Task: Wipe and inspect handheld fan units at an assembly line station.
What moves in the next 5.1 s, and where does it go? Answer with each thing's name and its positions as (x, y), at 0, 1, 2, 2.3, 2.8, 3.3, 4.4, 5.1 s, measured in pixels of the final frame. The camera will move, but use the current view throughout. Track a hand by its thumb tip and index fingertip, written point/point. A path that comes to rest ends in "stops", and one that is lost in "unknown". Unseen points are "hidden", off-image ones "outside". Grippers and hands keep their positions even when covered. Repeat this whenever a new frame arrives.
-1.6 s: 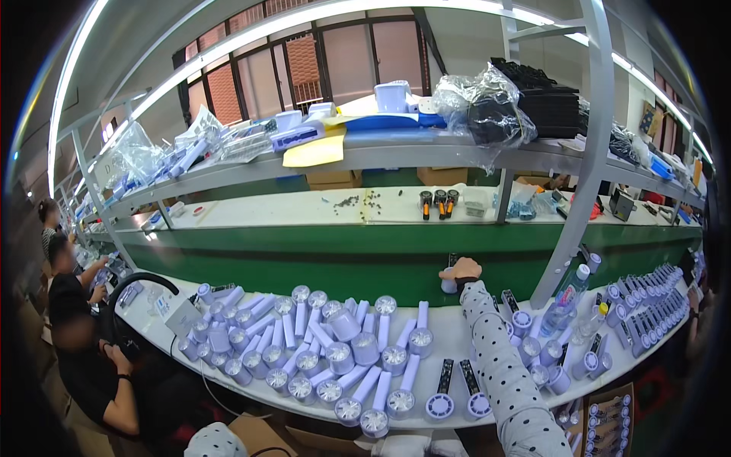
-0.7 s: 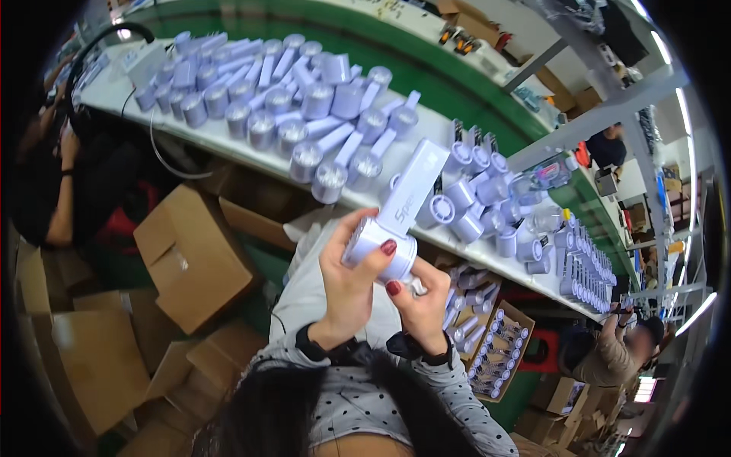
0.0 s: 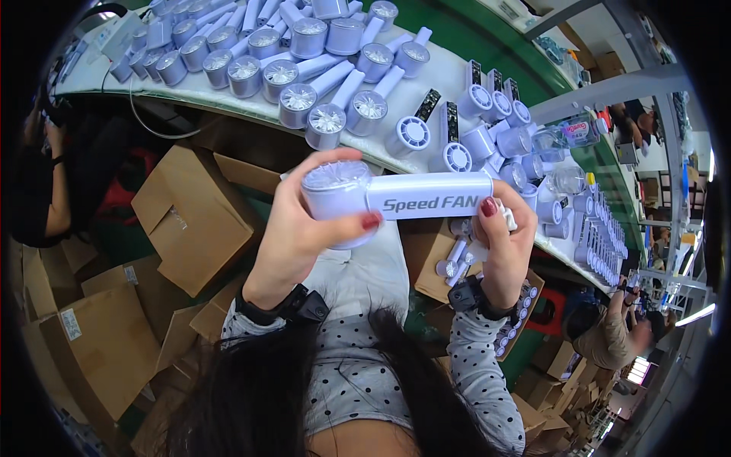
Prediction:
lavender handheld fan: (383, 200) (367, 233) (375, 243) (369, 251) (345, 182) (351, 183) (120, 145) (117, 77)
white wiping cloth: (504, 215) (375, 185) (422, 185) (401, 201) (495, 197) (389, 195) (384, 178) (486, 158)
left hand: (372, 220)/(362, 163) (371, 238)/(370, 223) (386, 264)/(392, 273) (392, 262)/(399, 265) (331, 219)/(302, 145) (335, 192)/(317, 159) (116, 154)/(120, 155) (105, 74)/(94, 91)
right hand: (485, 200)/(474, 187) (413, 248)/(399, 213) (465, 207)/(453, 187) (416, 225)/(404, 206) (516, 190)/(500, 193) (421, 192)/(393, 154) (399, 184)/(384, 160) (529, 149)/(505, 140)

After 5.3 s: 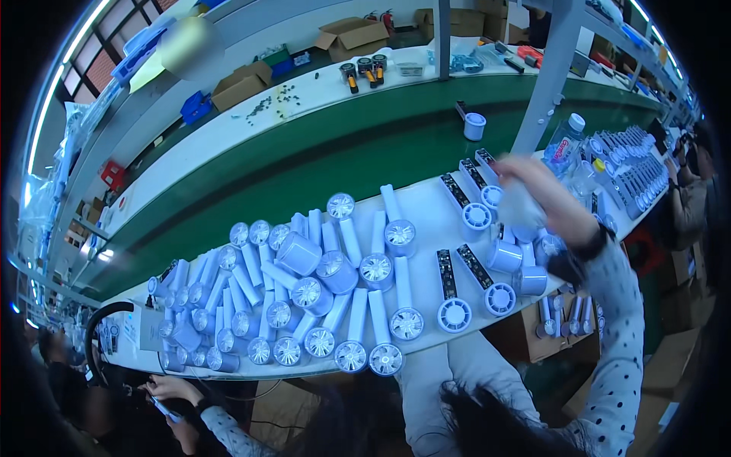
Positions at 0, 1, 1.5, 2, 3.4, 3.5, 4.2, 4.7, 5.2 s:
lavender handheld fan: (473, 123) (493, 209) (455, 394) (466, 426) (479, 413) (476, 394) (423, 254) (422, 189) (431, 220)
white wiping cloth: (520, 208) (531, 273) (538, 324) (539, 353) (558, 320) (552, 321) (559, 319) (570, 318) (561, 316)
left hand: (156, 370)/(155, 383) (340, 427)/(297, 414) (458, 421)/(449, 396) (472, 446)/(444, 421) (484, 422)/(475, 431) (481, 405)/(463, 406) (451, 254)/(404, 251) (442, 197)/(402, 180) (572, 318)/(560, 278)
right hand: (496, 163)/(499, 178) (535, 192)/(492, 224) (491, 417)/(475, 391) (548, 347)/(536, 341) (579, 302)/(560, 296) (572, 310)/(553, 304) (578, 302)/(564, 300) (589, 305)/(578, 300) (566, 315)/(564, 300)

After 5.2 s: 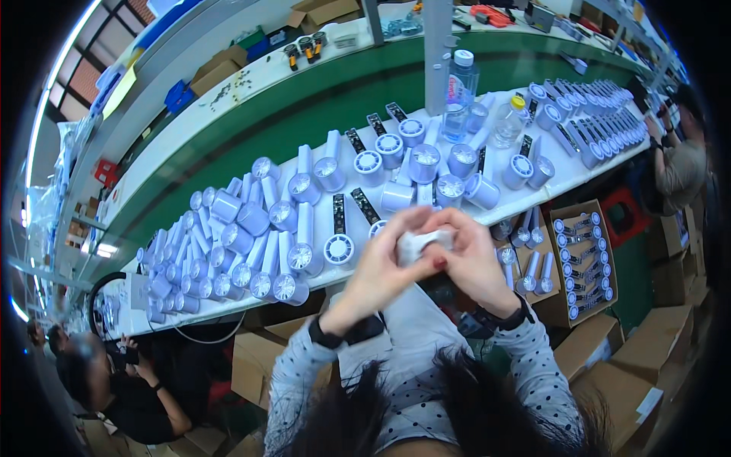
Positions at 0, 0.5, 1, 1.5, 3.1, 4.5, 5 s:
white wiping cloth: (423, 244) (411, 237) (401, 238) (439, 248) (454, 259) (404, 224) (410, 244)
clear bottle with yellow cap: (508, 121) (508, 122) (531, 154) (506, 247) (516, 255) (518, 113) (502, 122)
left hand: (431, 246)/(420, 205) (391, 235)/(401, 220) (389, 240)/(404, 215) (410, 245)/(448, 221) (427, 251)/(465, 233) (391, 215)/(409, 206) (391, 216)/(422, 223)
right hand: (430, 244)/(427, 228) (501, 117)/(527, 108) (519, 164)/(536, 127) (518, 267)/(504, 222) (532, 273)/(522, 228) (497, 116)/(524, 115) (460, 197)/(455, 173)

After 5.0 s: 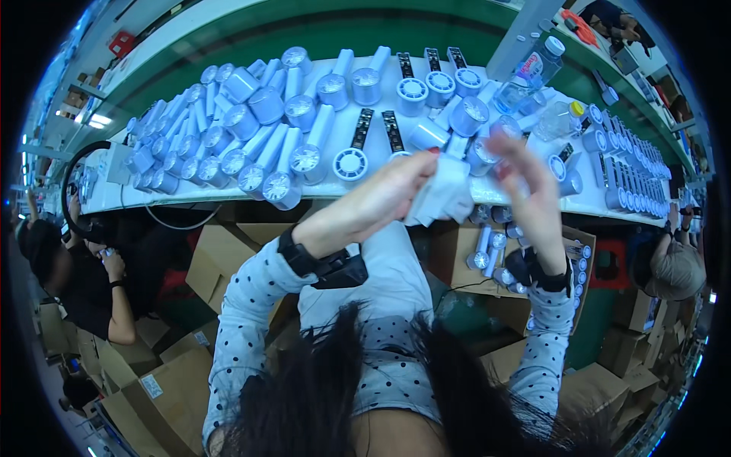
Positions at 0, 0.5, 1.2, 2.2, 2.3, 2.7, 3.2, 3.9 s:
lavender handheld fan: (368, 82) (368, 82) (368, 69) (341, 252) (330, 251) (336, 244) (313, 240) (149, 226)
white wiping cloth: (441, 192) (493, 177) (510, 160) (389, 173) (445, 137) (358, 223) (322, 233) (326, 213)
left hand: (434, 154)/(460, 176) (403, 118)/(403, 129) (376, 93)/(358, 62) (338, 265)/(326, 264) (327, 268)/(312, 272) (332, 278)/(334, 288) (316, 266)/(317, 272) (142, 240)/(139, 237)
right hand: (505, 169)/(508, 144) (512, 161)/(497, 162) (536, 161)/(522, 147) (424, 199)/(403, 177) (454, 179)/(451, 152) (384, 223)/(358, 212) (356, 236)/(326, 222) (334, 213)/(324, 198)

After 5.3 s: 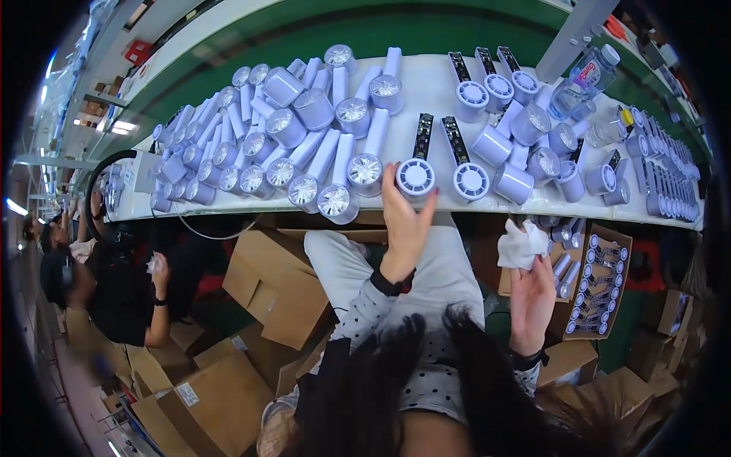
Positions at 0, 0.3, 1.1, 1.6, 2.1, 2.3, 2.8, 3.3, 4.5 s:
lavender handheld fan: (416, 170) (411, 190) (386, 238) (379, 239) (377, 238) (384, 228) (389, 235) (383, 236) (367, 245)
white wiping cloth: (522, 244) (529, 237) (458, 181) (422, 202) (416, 196) (503, 187) (487, 212) (432, 198) (407, 203)
left hand: (430, 191)/(390, 166) (377, 197)/(369, 178) (359, 242)/(352, 203) (359, 242)/(347, 202) (347, 242)/(338, 203) (340, 238)/(340, 198) (365, 245)/(344, 199) (361, 245)/(346, 207) (344, 253)/(330, 212)
right hand: (539, 258)/(535, 230) (543, 249)/(538, 224) (462, 209)/(443, 179) (453, 216)/(442, 172) (452, 218)/(432, 182) (497, 203)/(494, 176) (514, 194)/(486, 170) (441, 230)/(428, 209) (434, 224)/(410, 208)

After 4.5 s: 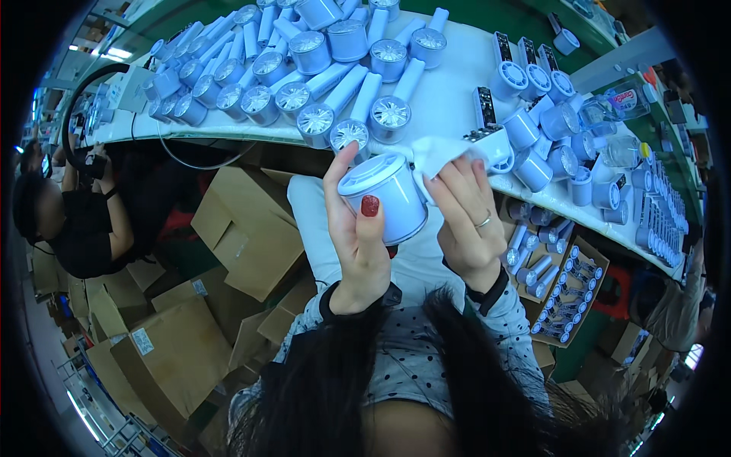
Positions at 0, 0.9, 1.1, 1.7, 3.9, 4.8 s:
lavender handheld fan: (405, 189) (418, 177) (416, 179) (401, 200) (135, 134) (135, 122)
lavender handheld fan: (564, 38) (564, 38) (564, 38) (564, 38) (564, 38) outside
white wiping cloth: (443, 157) (512, 181) (466, 202) (510, 188) (486, 35) (498, 25)
left hand: (369, 195)/(353, 147) (335, 175)/(361, 139) (358, 187)/(353, 139) (386, 239)/(407, 241) (132, 140)/(143, 135) (125, 154)/(122, 156)
right hand: (464, 186)/(449, 162) (523, 164)/(512, 149) (486, 184)/(457, 153) (522, 164)/(513, 148) (492, 30)/(476, 26) outside

